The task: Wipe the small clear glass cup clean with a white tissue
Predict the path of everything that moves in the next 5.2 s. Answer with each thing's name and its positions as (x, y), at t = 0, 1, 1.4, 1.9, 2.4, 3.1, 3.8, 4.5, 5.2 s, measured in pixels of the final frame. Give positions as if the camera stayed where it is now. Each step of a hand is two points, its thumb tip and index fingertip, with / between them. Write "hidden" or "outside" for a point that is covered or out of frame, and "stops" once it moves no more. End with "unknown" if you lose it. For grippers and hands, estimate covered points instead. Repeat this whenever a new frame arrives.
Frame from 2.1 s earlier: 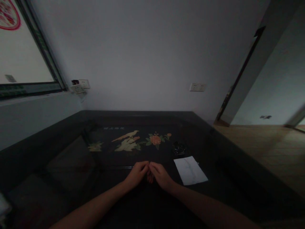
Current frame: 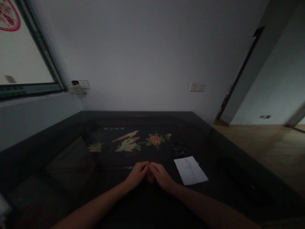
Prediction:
white tissue: (191, 170) (191, 170) (191, 170) (191, 170) (191, 170) (191, 170) (191, 170) (188, 175) (138, 168)
left hand: (152, 164)/(149, 174) (152, 164)/(149, 174) (152, 164)/(149, 174) (152, 165)/(149, 174) (152, 164)/(150, 174) (154, 169)/(150, 177) (165, 181)/(170, 178) (179, 187)/(182, 172) (132, 169)/(134, 164)
right hand: (148, 164)/(148, 174) (148, 164)/(148, 174) (148, 164)/(148, 173) (148, 164)/(148, 174) (149, 164)/(148, 174) (167, 159)/(163, 159) (181, 151)/(183, 141) (180, 155)/(182, 142) (178, 155)/(180, 143)

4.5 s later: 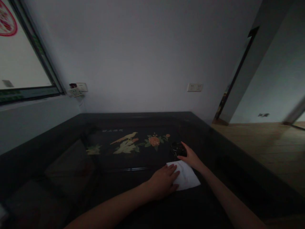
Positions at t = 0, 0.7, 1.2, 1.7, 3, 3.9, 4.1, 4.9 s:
small clear glass cup: (179, 150) (177, 149) (165, 151) (138, 150) (126, 148) stops
white tissue: (184, 176) (135, 171) (135, 170) (128, 171) (124, 166) (121, 169) stops
left hand: (177, 188)/(179, 173) (129, 171)/(132, 166) (133, 177)/(141, 167) (127, 172)/(132, 169) (117, 176)/(128, 174) (148, 190)/(149, 193) (154, 189)/(152, 195) (152, 191)/(149, 196)
right hand: (179, 156)/(180, 142) (176, 156)/(178, 143) (165, 159)/(167, 144) (138, 158)/(141, 143) (128, 152)/(132, 148) (153, 170)/(155, 177) (155, 173)/(157, 180) (153, 175)/(159, 180)

